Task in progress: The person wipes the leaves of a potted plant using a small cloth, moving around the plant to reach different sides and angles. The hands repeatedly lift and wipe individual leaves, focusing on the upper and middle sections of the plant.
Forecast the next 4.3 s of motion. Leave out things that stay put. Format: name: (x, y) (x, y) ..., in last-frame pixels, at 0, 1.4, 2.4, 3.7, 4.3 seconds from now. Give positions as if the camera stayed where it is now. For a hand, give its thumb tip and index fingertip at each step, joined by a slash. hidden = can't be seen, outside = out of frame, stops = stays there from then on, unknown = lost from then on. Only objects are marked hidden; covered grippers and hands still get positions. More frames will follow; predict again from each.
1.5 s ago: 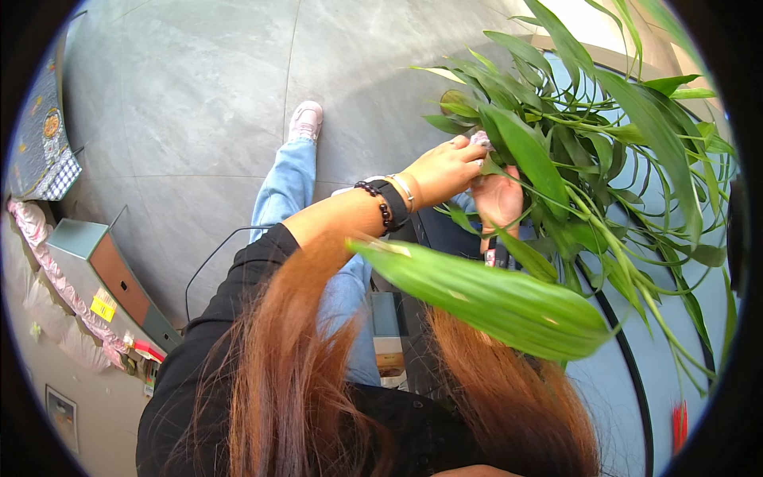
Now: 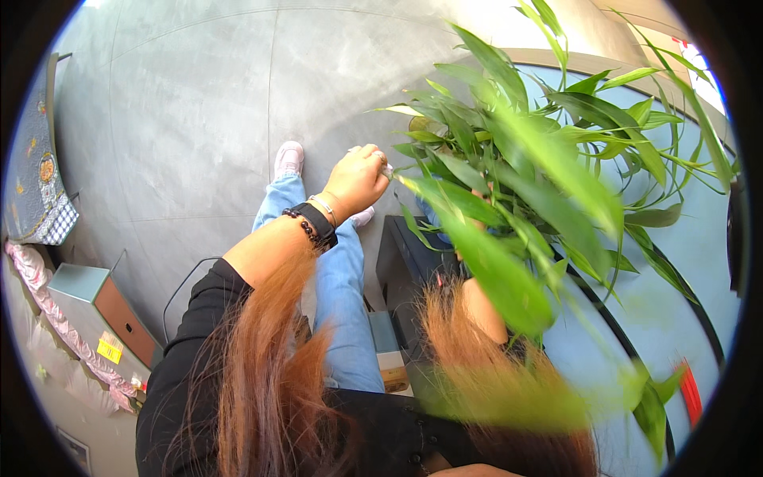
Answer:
small pale pink cloth: (386, 169) (486, 108) (430, 153) (486, 157) hidden
left hand: (386, 172)/(383, 164) (481, 138)/(485, 125) (438, 179)/(442, 173) (471, 180)/(479, 169) (436, 136)/(442, 128)
right hand: (478, 179)/(473, 183) (497, 154)/(484, 138) (487, 166)/(485, 151) (497, 171)/(490, 161) (510, 153)/(500, 142)

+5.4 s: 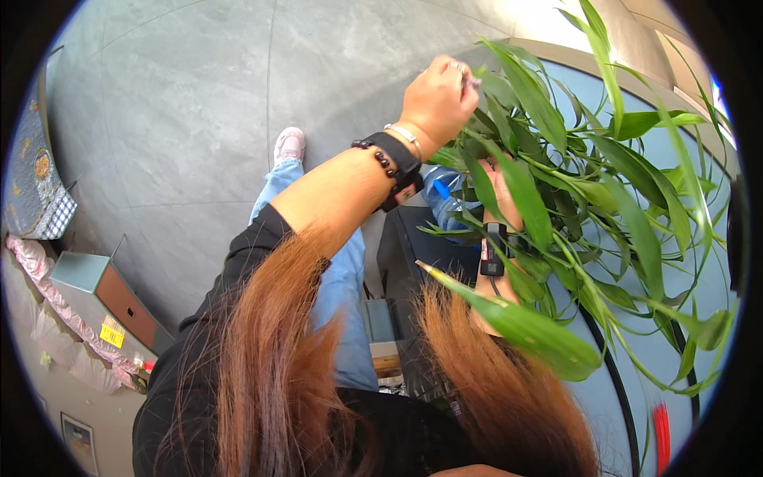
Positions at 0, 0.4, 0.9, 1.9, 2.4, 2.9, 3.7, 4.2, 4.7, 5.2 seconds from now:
small pale pink cloth: (469, 82) (491, 102) (472, 124) (453, 119) (443, 117) (482, 131) (429, 126) (438, 128) (448, 129) (458, 131)
left hand: (471, 85)/(465, 73) (489, 109)/(495, 104) (457, 159)/(463, 153) (486, 162)/(491, 157) (443, 126)/(444, 120) (476, 152)/(483, 141) (426, 116)/(419, 117) (428, 155)/(439, 146) (443, 126)/(443, 120) (456, 156)/(470, 142)
right hand: (492, 156)/(488, 143) (490, 145)/(486, 143) (495, 141)/(494, 132) (499, 137)/(487, 134) (495, 148)/(490, 142) (494, 145)/(486, 140) (501, 147)/(497, 144) (493, 145)/(485, 139) (484, 146)/(474, 135) (480, 141)/(464, 135)

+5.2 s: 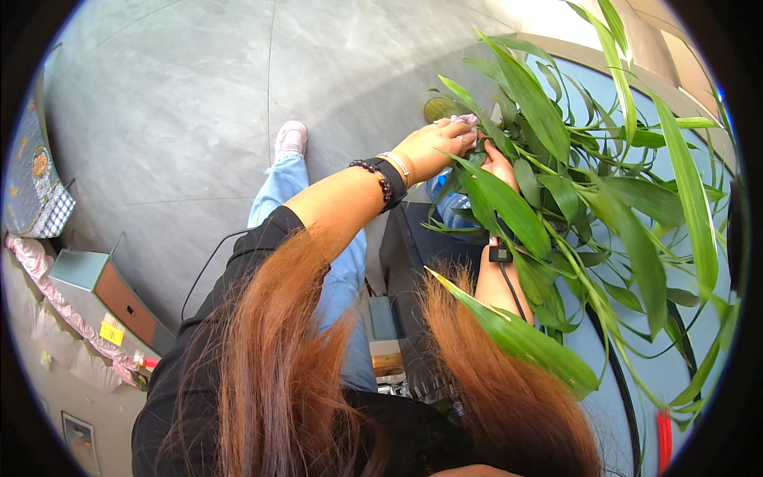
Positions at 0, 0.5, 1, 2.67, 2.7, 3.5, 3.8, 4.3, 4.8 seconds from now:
small pale pink cloth: (465, 125) (424, 136) (477, 129) hidden hidden (472, 169) (408, 165) (490, 297) (481, 257)
left hand: (463, 150)/(478, 136) (419, 154)/(426, 144) (464, 162)/(481, 145) (512, 180)/(514, 160) (512, 186)/(521, 169) (464, 174)/(484, 157) (395, 160)/(404, 146) (481, 287)/(504, 282) (456, 272)/(478, 271)
right hand: (487, 136)/(471, 129) (495, 140)/(482, 128) (489, 145)/(474, 139) (524, 170)/(512, 149) (523, 171)/(512, 150) (525, 180)/(507, 153) (533, 217)/(522, 192) (532, 227)/(526, 205) (526, 228)/(508, 203)

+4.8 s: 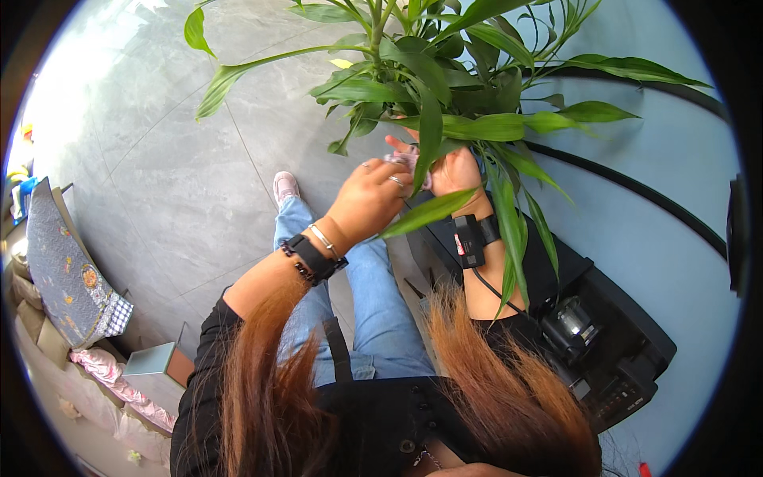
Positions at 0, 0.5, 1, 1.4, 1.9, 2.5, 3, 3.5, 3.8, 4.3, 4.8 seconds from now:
small pale pink cloth: (408, 163) (415, 148) (358, 183) (365, 190) (444, 151) (464, 146) (394, 175) (376, 198) (369, 190) (377, 197) (401, 187)
left hand: (396, 190)/(413, 176) (408, 177)/(428, 153) (349, 196)/(353, 181) (359, 196)/(370, 177) (447, 173)/(462, 155) (444, 158)/(455, 139) (390, 195)/(402, 179) (371, 209)/(370, 192) (364, 199)/(359, 186) (371, 203)/(371, 195) (395, 198)/(397, 181)
right hand: (449, 124)/(416, 114) (442, 135)/(416, 126) (458, 135)/(445, 127) (445, 143)/(428, 140) (470, 157)/(456, 139) (464, 142)/(445, 132) (459, 173)/(454, 166) (499, 194)/(497, 189) (415, 184)/(410, 176) (454, 133)/(456, 128) (433, 166)/(437, 161)

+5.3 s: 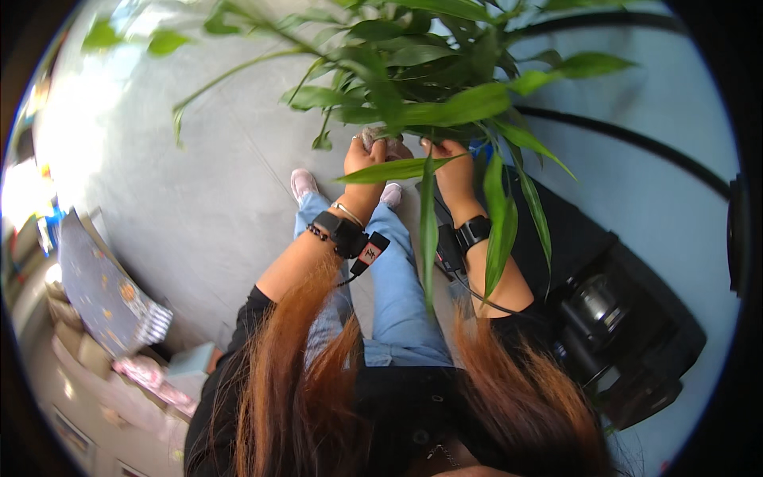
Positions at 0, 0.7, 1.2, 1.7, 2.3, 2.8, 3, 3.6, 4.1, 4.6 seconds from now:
small pale pink cloth: (383, 143) (403, 125) (419, 111) (417, 138) (426, 118) (364, 184) (322, 183) (466, 53) (467, 103) (472, 76)
left hand: (380, 140)/(377, 140) (445, 173)/(448, 157) (432, 127)/(427, 113) (436, 164)/(431, 143) (432, 135)/(431, 119) (360, 168)/(359, 176) (328, 179)/(316, 176) (468, 66)/(461, 43) (459, 115)/(467, 96) (461, 101)/(469, 80)
right hand: (422, 141)/(423, 140) (454, 135)/(434, 139) (439, 150)/(430, 135) (423, 125)/(413, 109) (438, 120)/(432, 113) (449, 144)/(447, 137) (520, 147)/(519, 141) (469, 64)/(466, 63) (504, 54)/(475, 46) (471, 98)/(456, 72)

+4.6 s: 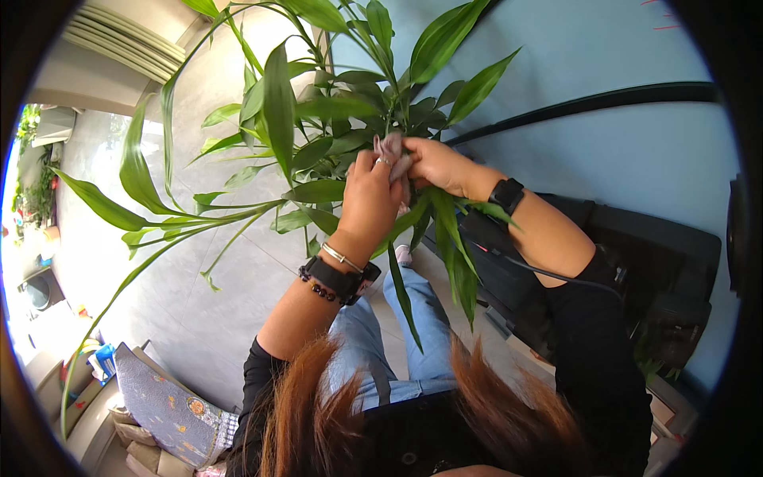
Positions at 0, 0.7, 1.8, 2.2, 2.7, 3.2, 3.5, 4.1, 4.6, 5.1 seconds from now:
small pale pink cloth: (392, 156) (375, 188) (446, 113) (428, 135) (428, 135) (433, 101) (440, 121) (389, 149) (362, 115) (348, 88)
left hand: (393, 181)/(391, 161) (369, 208)/(368, 184) (456, 127)/(450, 112) (436, 150)/(434, 147) (428, 147)/(429, 131) (438, 136)/(437, 117) (442, 138)/(439, 122) (367, 158)/(367, 137) (367, 123)/(362, 105) (377, 106)/(363, 95)
right hand: (401, 172)/(383, 156) (394, 123)/(399, 124) (464, 117)/(441, 113) (419, 115)/(412, 122) (405, 123)/(401, 131) (449, 113)/(426, 115) (447, 114)/(425, 115) (438, 96)/(429, 94) (386, 87)/(377, 93) (405, 104)/(393, 112)

